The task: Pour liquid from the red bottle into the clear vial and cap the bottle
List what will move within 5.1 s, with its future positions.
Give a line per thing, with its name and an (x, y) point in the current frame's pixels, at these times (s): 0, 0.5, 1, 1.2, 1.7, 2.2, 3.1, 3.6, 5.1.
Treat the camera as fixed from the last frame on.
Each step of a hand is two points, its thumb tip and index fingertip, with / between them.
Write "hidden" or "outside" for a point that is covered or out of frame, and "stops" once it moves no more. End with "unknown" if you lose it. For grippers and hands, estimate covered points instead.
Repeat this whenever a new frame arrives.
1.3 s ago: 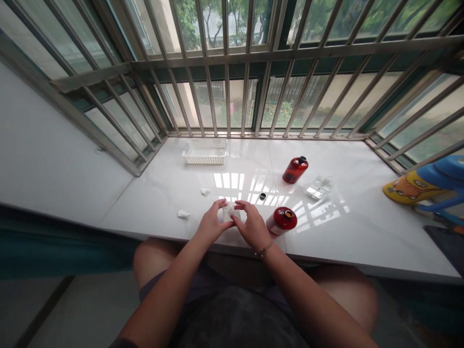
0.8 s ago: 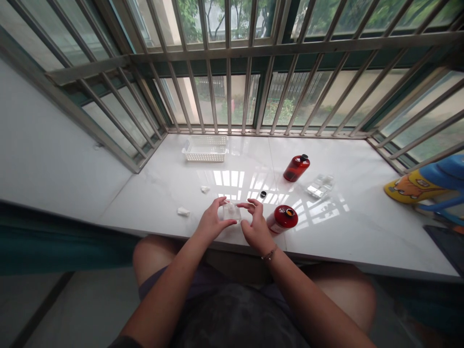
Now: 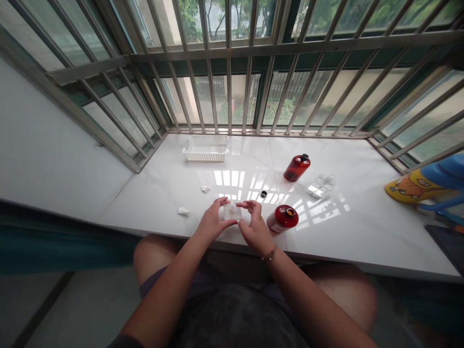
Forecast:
small black bottle cap: (263, 194) (263, 194) (263, 194) (263, 194) (263, 194) (280, 189) (294, 213) (288, 216) (287, 220)
left hand: (236, 222)/(228, 199) (236, 220)/(228, 199) (235, 221)/(229, 201) (235, 221)/(229, 203) (235, 221)/(229, 203) (235, 220)/(229, 202) (296, 237)/(288, 207) (291, 238)/(283, 211) (290, 238)/(282, 213)
right hand: (241, 219)/(246, 204) (232, 211)/(237, 201) (240, 223)/(254, 202) (295, 209)/(315, 197) (267, 198)/(266, 190) (280, 193)/(279, 189) (294, 218)/(289, 206) (289, 221)/(283, 212) (288, 223)/(295, 217)

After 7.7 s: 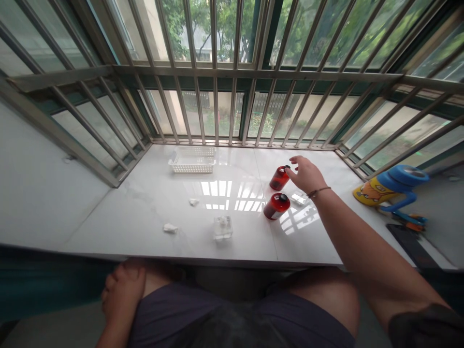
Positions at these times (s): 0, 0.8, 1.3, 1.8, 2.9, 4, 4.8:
clear square glass vial: (300, 198) hidden hidden (300, 194) (253, 181) (249, 183) (249, 183)
red bottle with white label: (276, 206) (276, 206) (276, 206) (276, 206) (276, 206) (276, 206) (295, 191)
red bottle with black cap: (280, 178) (246, 175) (230, 177) stops
small black bottle cap: (283, 199) (283, 199) (283, 199) (283, 199) (283, 199) (283, 199) (305, 181)
right hand: (285, 170)/(289, 162) (248, 166)/(243, 156) (235, 166)/(232, 157) (306, 192)/(309, 188) (253, 176)/(260, 175) (228, 219)/(225, 211) (301, 183)/(303, 180)

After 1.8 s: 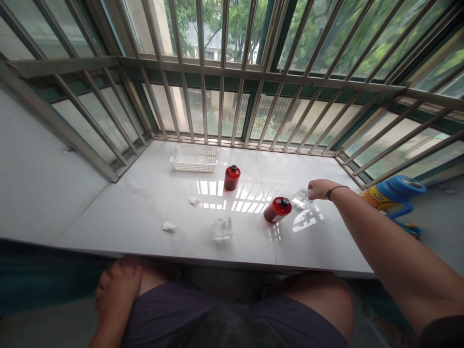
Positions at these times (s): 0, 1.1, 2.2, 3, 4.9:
clear square glass vial: (223, 229) (223, 229) (223, 229) (223, 229) (311, 211)
clear square glass vial: (301, 198) (255, 183) (250, 185) stops
red bottle with white label: (277, 210) (277, 210) (277, 210) (296, 195) (291, 187)
small black bottle cap: (285, 202) (285, 202) (285, 202) (306, 186) (297, 179)
right hand: (306, 196)/(309, 193) (255, 178)/(261, 178) (230, 221)/(228, 212) (303, 187)/(304, 185) (317, 202)/(323, 195)

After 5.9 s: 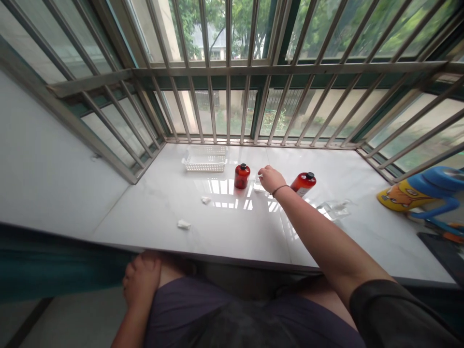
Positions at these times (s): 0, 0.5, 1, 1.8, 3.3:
clear square glass vial: (259, 182) (244, 220) (226, 228) stops
left hand: (156, 256)/(139, 257) (157, 256)/(139, 257) (176, 257)/(171, 258) (231, 238)/(224, 207) (231, 239)/(225, 205)
right hand: (260, 177)/(258, 175) (244, 218)/(241, 211) (225, 232)/(227, 218) (223, 229)/(226, 219) (229, 234)/(233, 208)

